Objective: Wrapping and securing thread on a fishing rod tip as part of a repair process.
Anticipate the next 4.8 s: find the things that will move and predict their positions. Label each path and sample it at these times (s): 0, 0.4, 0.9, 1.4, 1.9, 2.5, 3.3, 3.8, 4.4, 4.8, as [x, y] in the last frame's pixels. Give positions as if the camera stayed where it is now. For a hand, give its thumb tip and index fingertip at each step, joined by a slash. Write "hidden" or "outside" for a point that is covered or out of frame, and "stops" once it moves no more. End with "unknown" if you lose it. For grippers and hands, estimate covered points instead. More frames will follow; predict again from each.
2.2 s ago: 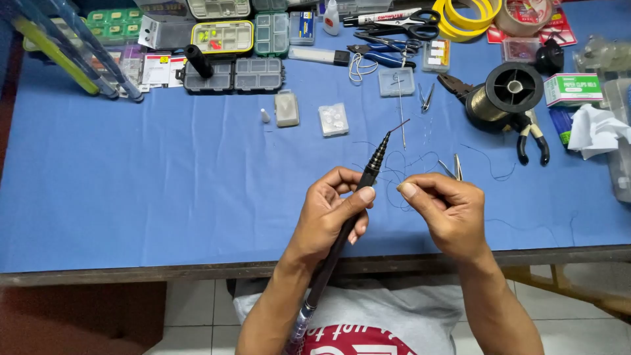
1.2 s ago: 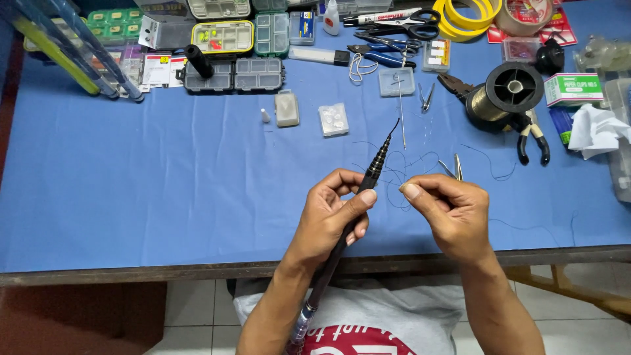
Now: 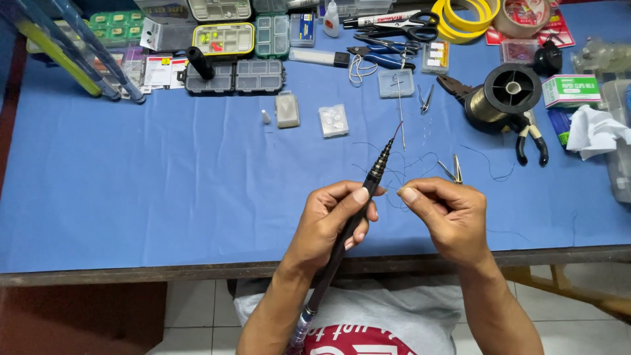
left hand: [365, 191]/[381, 194] [368, 194]/[382, 196] [372, 194]/[385, 191] [369, 188]/[386, 194] [369, 187]/[385, 191] [368, 192]/[384, 196] [371, 193]/[387, 201] [367, 190]/[384, 198] [369, 191]/[380, 194] [377, 199]/[372, 196]

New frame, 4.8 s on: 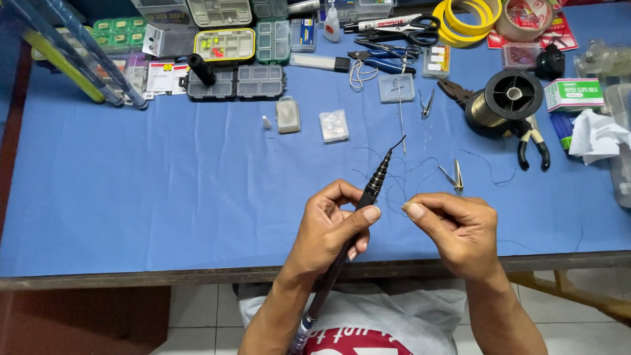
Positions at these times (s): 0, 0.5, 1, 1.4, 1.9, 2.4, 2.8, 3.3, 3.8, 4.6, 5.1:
black telescopic fishing rod: [346, 246] [350, 247] [348, 246] [349, 248] [341, 245] [334, 240] stops
large metal nail clipper: [456, 177] [456, 177] [456, 177] [456, 177] [456, 177] [454, 176] [423, 169] [392, 181] [390, 183] [391, 186] [448, 155]
thin dark wrapping thread: [401, 206] [397, 204] [399, 204] [397, 204] [391, 197] [390, 189] [392, 193] hidden hidden hidden [391, 194]
left hand: [375, 208]/[371, 205] [373, 202]/[390, 205] [373, 202]/[388, 205] [382, 208]/[385, 206] [382, 195]/[382, 196] [376, 184]/[373, 192] [378, 188]/[378, 192] [381, 188]/[379, 196] [380, 188]/[380, 194] [380, 188]/[378, 197] [378, 187]/[374, 195]
right hand: [410, 206]/[405, 211] [406, 204]/[403, 209] [406, 203]/[402, 209] [405, 203]/[399, 208] [399, 200]/[394, 204] [445, 180]/[456, 170] [423, 173]/[427, 177] [394, 198]/[407, 168] [390, 198]/[401, 170] [395, 197]/[402, 176] [445, 163]/[457, 143]

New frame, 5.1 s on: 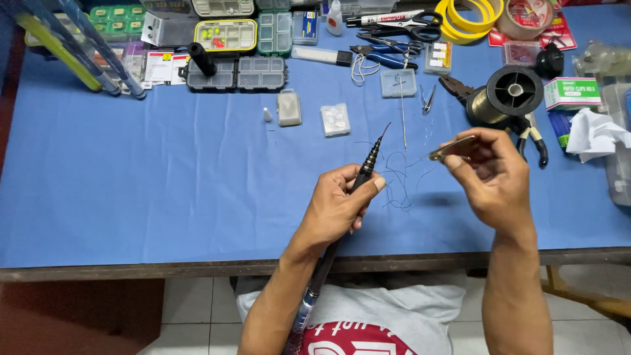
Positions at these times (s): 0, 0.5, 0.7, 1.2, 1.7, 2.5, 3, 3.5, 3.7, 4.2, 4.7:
black telescopic fishing rod: [337, 236] [341, 237] [337, 237] [334, 237] [337, 238] [327, 235] [322, 234] [328, 236] stops
large metal nail clipper: [452, 149] [461, 177] stops
thin dark wrapping thread: [394, 187] [390, 183] [388, 181] [467, 209] [419, 202] [483, 184] [468, 204] [446, 218] [416, 206] [385, 185] [393, 183]
left hand: [381, 180]/[377, 188] [387, 180]/[381, 189] [383, 179]/[376, 191] [378, 179]/[373, 188] [382, 182]/[378, 190] [369, 176]/[369, 180] [360, 172]/[361, 176] [370, 178]/[370, 182] [374, 178]/[369, 189] [374, 183]/[373, 186] [368, 192]/[359, 179]
right hand: [448, 157]/[460, 138] [415, 183]/[403, 161] [413, 186]/[380, 181] [578, 236]/[570, 248] [497, 198]/[491, 177] outside unknown

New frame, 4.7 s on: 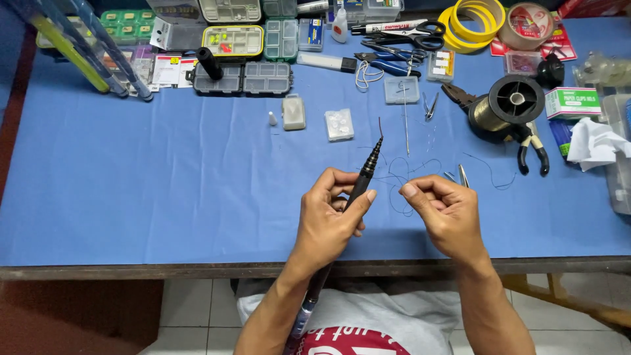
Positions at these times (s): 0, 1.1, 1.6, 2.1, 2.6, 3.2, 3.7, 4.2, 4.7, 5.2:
black spool of gold fishing line: [507, 106] [507, 106] [507, 106] [507, 106] [507, 106] [507, 106] [507, 106] [507, 106] [507, 106] [477, 142]
thin dark wrapping thread: [396, 187] [399, 187] [393, 219] [391, 219] [395, 225] [398, 228] [398, 228] [394, 223] [398, 230] [398, 228]
short piece of clear fishing line: [432, 139] [432, 139] [432, 139] [431, 135] [447, 126] [456, 123] hidden hidden hidden hidden
left hand: [371, 195]/[362, 182] [367, 191]/[365, 168] [365, 190]/[360, 167] [365, 189]/[361, 166] [371, 190]/[367, 167] stops
right hand: [406, 187]/[401, 194] [409, 189]/[404, 195] [480, 132]/[475, 127] [434, 135]/[434, 125] [452, 130]/[451, 130] [474, 138]/[473, 140] [475, 157]/[478, 151] [406, 235]/[423, 206] [357, 284]/[352, 266] [368, 278]/[362, 258]

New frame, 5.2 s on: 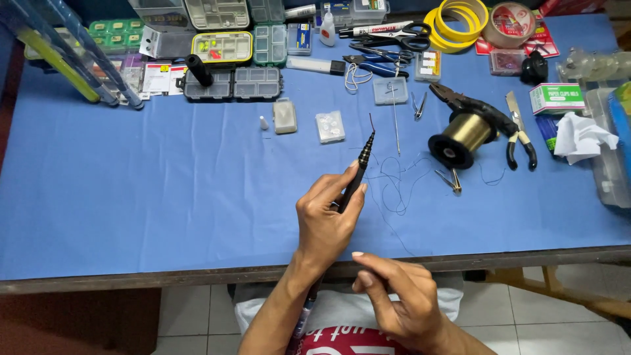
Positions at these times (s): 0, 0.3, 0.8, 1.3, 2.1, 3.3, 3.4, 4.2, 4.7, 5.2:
black spool of gold fishing line: [462, 138] [466, 150] [468, 152] [500, 77] [489, 72] stops
right hand: [361, 276]/[355, 256] [367, 276]/[373, 233] [457, 165]/[470, 133] [521, 62]/[511, 68] [449, 133]/[451, 123] [354, 280]/[347, 271] [347, 293]/[339, 285] [424, 159]/[425, 156] [395, 241]/[397, 240] [376, 272]/[379, 268]

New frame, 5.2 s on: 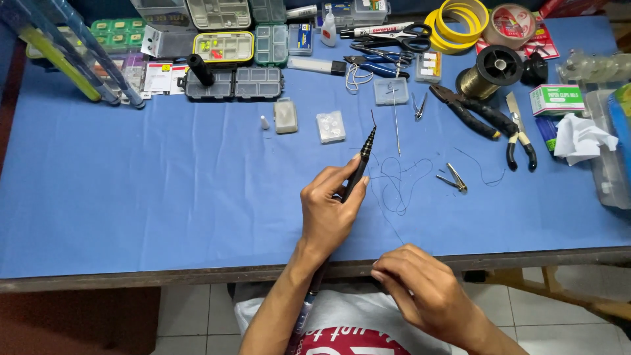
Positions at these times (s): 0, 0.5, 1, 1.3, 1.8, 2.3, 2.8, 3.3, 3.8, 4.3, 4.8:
short piece of clear fishing line: hidden hidden hidden [436, 154] [464, 135] [443, 184] [436, 173] [441, 171] [440, 195] [387, 246] [403, 206]
right hand: [376, 271]/[379, 267] [436, 151]/[444, 148] [455, 133]/[458, 133] [438, 152]/[443, 151] [467, 135]/[473, 128] [449, 186]/[453, 163] [436, 176]/[438, 171] [435, 188]/[437, 191] [444, 199]/[436, 202] [393, 251]/[389, 250] [421, 207]/[407, 204]

